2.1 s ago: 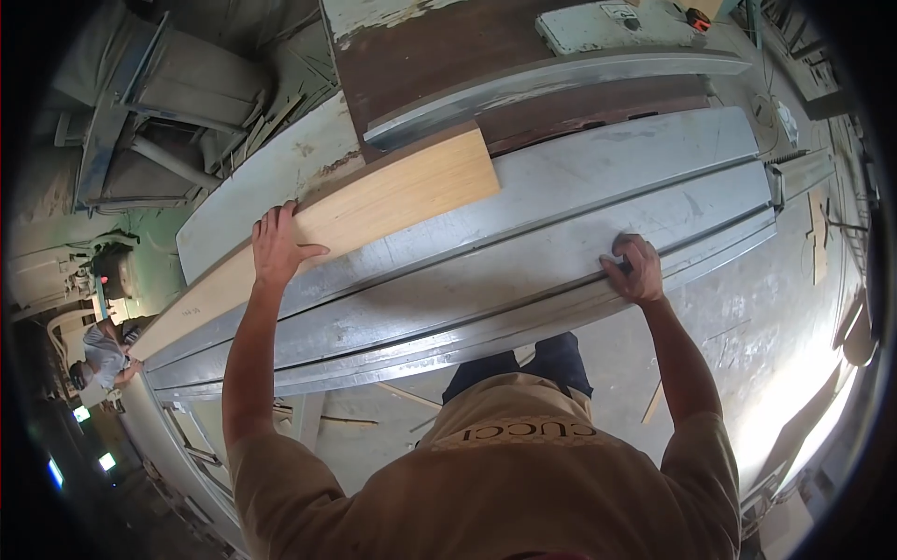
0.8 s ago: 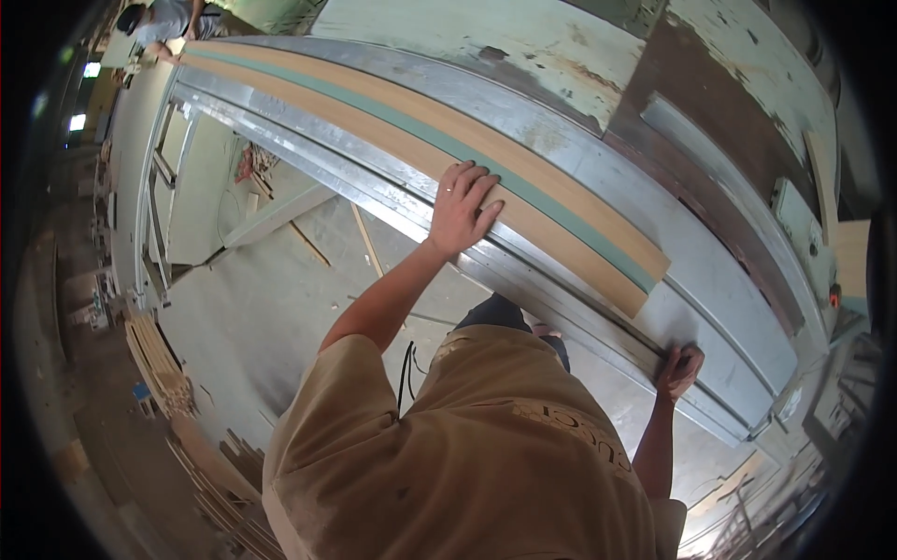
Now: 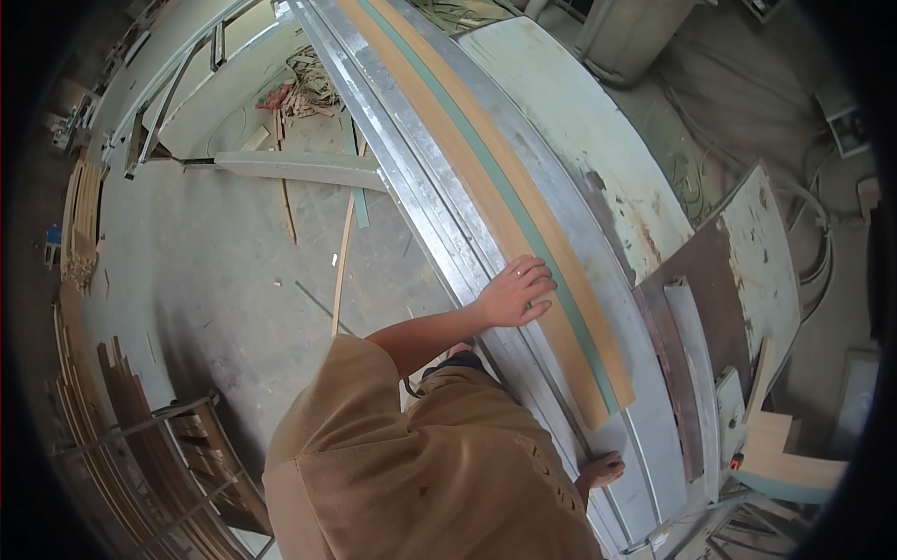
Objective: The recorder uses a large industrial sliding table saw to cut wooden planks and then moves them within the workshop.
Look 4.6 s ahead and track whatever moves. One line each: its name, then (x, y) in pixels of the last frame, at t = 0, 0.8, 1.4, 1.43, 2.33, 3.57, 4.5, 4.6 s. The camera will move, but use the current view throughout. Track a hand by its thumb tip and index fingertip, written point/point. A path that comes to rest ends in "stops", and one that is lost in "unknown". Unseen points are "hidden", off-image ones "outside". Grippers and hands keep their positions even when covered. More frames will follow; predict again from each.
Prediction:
long wooden plank with green stripe: (498, 182) (450, 134) (530, 294) (536, 322) outside outside outside outside
aluminium sliding saw table: (484, 266) (534, 347) stops
left hand: (547, 303)/(552, 285) (544, 296)/(552, 276) (530, 338)/(532, 312) (526, 351)/(526, 325) (442, 409)/(443, 398) (489, 411)/(482, 400) (412, 523)/(415, 517) (410, 542)/(415, 535)
right hand: (618, 451)/(613, 459) (584, 417)/(608, 413) (584, 405)/(613, 387) (584, 406)/(613, 387) (493, 469)/(501, 440) (530, 471)/(531, 454) outside outside

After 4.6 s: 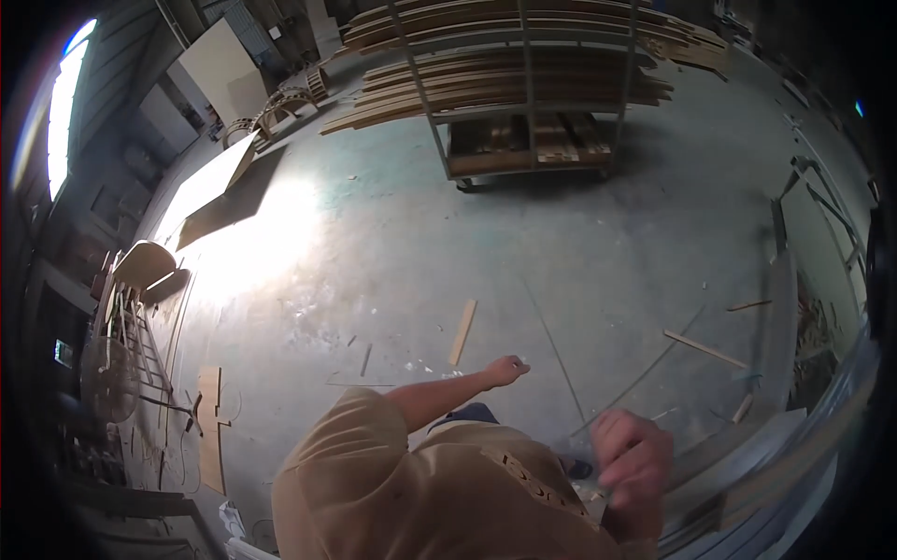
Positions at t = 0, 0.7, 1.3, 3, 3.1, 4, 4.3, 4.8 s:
long wooden plank with green stripe and handwriting: hidden hidden hidden (373, 90) (373, 90) (391, 82) (364, 95) (335, 106)
left hand: (517, 363)/(508, 366) (317, 350)/(320, 359) (275, 278)/(282, 290) (351, 125)/(352, 130) (346, 123)/(347, 128) (321, 114)/(322, 116) (329, 110)/(331, 112) (327, 117)/(330, 120)
right hand: (588, 517)/(583, 485) (220, 201)/(198, 212) (236, 129)/(230, 136) (315, 159)/(316, 163) (317, 152)/(318, 157) (370, 103)/(372, 114) (351, 111)/(353, 120) (316, 122)/(316, 131)

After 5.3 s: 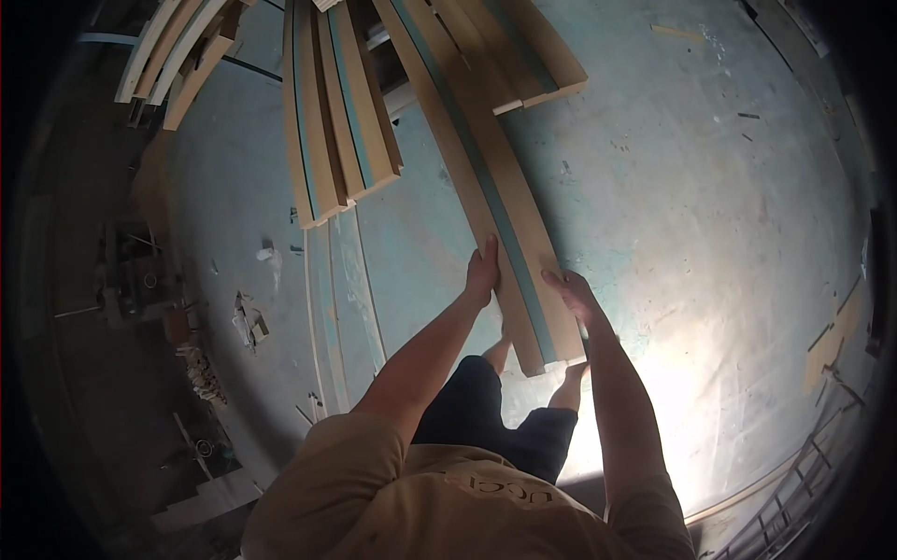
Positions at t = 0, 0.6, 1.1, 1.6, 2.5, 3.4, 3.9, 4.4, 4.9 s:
long wooden plank with green stripe and handwriting: (474, 154) (483, 199) (517, 276) (587, 438) (710, 438) (861, 350) hidden hidden hidden
left hand: (489, 234)/(492, 248) (516, 326)/(524, 325) (456, 180)/(473, 189) (552, 347)/(579, 355) (633, 272)/(649, 280) (833, 307)/(834, 315) (856, 191)/(859, 197) unknown
right hand: (540, 277)/(545, 276) (560, 367)/(562, 361) (589, 515)/(597, 512) outside (726, 465)/(714, 457) (854, 339)/(847, 353) unknown

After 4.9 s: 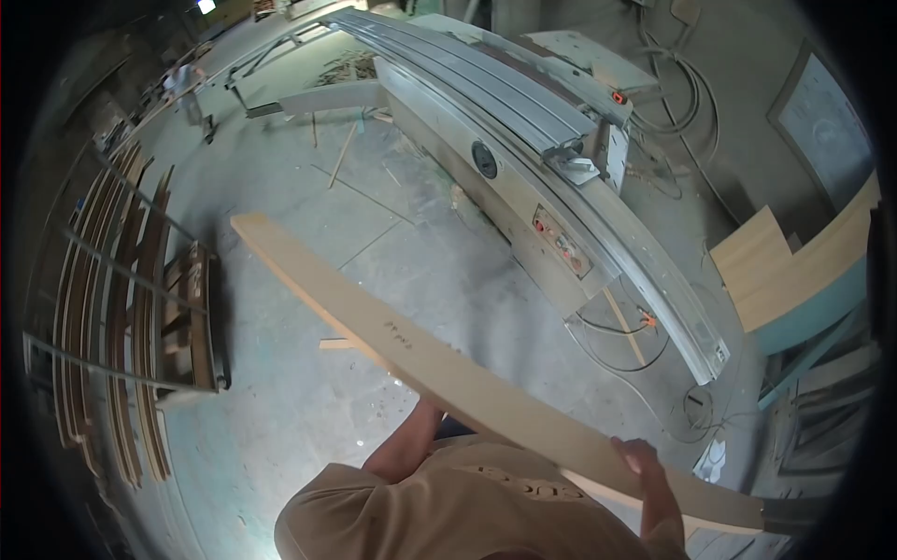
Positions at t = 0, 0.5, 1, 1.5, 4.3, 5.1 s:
long wooden plank with green stripe and handwriting: (469, 392) (484, 185) (469, 94) (423, 52) (494, 143) (488, 100)
aluminium sliding saw table: (484, 84) (484, 84) (484, 84) (484, 84) (524, 109) (503, 81)
left hand: (439, 358)/(452, 354) (459, 169)/(474, 162) (449, 87)/(464, 84) (406, 53)/(420, 53) (465, 102)/(468, 121) (435, 77)/(434, 93)
right hand: (612, 442)/(620, 454) (630, 293)/(639, 318) (587, 171)/(597, 194) (496, 78)/(505, 91) (645, 255)/(652, 281) (573, 118)/(588, 114)

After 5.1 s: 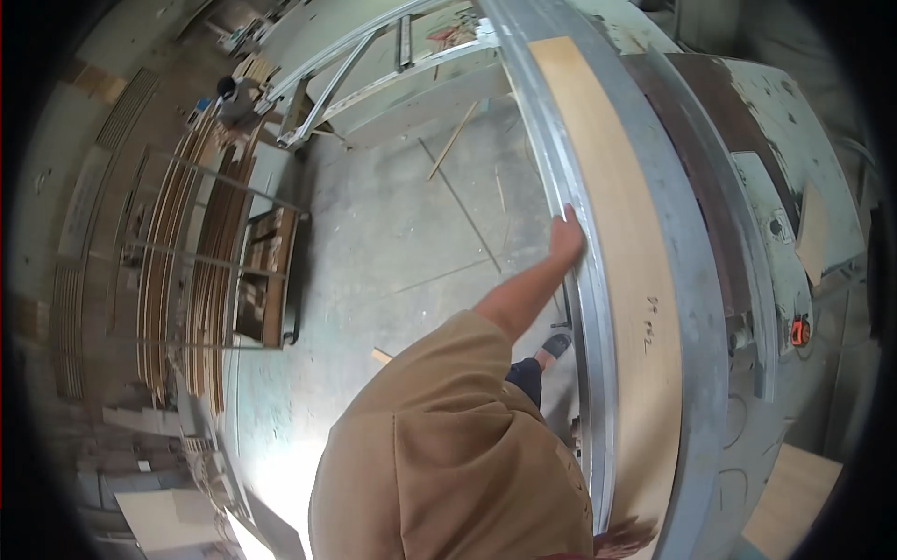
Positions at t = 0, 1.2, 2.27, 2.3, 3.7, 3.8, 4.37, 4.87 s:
long wooden plank with green stripe and handwriting: (638, 301) (636, 305) (628, 168) (624, 151) (612, 86) (578, 14) (603, 45) (641, 64)
aluminium sliding saw table: (687, 266) (651, 222) (573, 234) stops
left hand: (568, 203)/(563, 219) (496, 84)/(505, 104) (504, 30)/(486, 47) (503, 12)/(488, 29) unknown
right hand: (637, 519)/(658, 524) (625, 406)/(685, 362) (637, 209)/(669, 155) (633, 179)/(661, 132) (650, 55)/(661, 68) (655, 61)/(667, 76) (691, 112)/(700, 129) (687, 105)/(690, 129)

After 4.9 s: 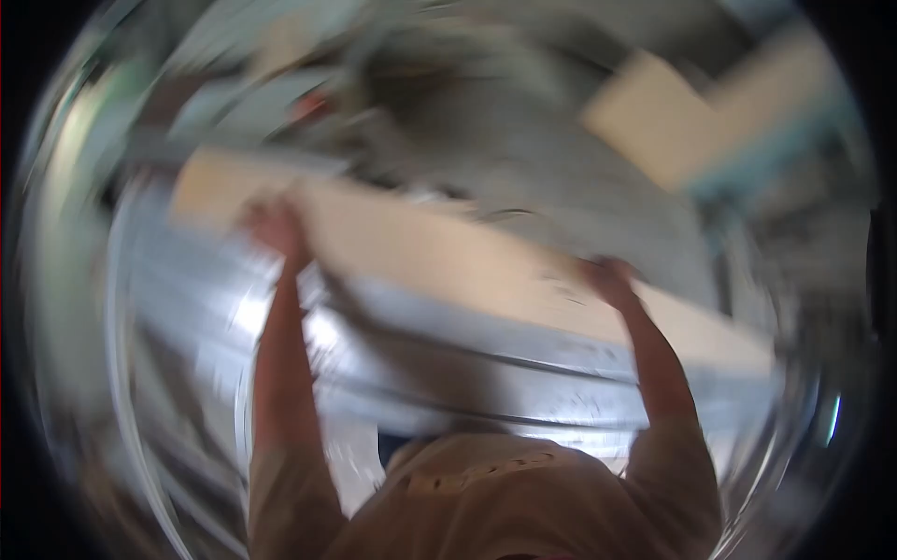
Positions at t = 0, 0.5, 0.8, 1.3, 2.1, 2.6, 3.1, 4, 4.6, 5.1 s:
long wooden plank with green stripe and handwriting: (491, 273) (567, 298) (608, 335) (634, 377) (614, 388) (637, 392) (677, 400) (681, 392) (559, 374) (527, 370)
left hand: (214, 214)/(191, 210) (247, 192)/(224, 178) (385, 284)/(390, 224) (387, 359)/(393, 329) (365, 404)/(377, 348) (422, 380)/(410, 325) (526, 423)/(530, 397) (594, 452)/(610, 428) (508, 414)/(544, 367) (493, 398)/(540, 355)
right hand: (533, 244)/(545, 258) (561, 262)/(573, 273) (566, 321)/(592, 311) (564, 387)/(573, 365) (528, 409)/(549, 381) (626, 432)/(633, 419) (641, 458)/(644, 446) (669, 431)/(673, 415) (611, 410)/(623, 374) (617, 405)/(626, 369)

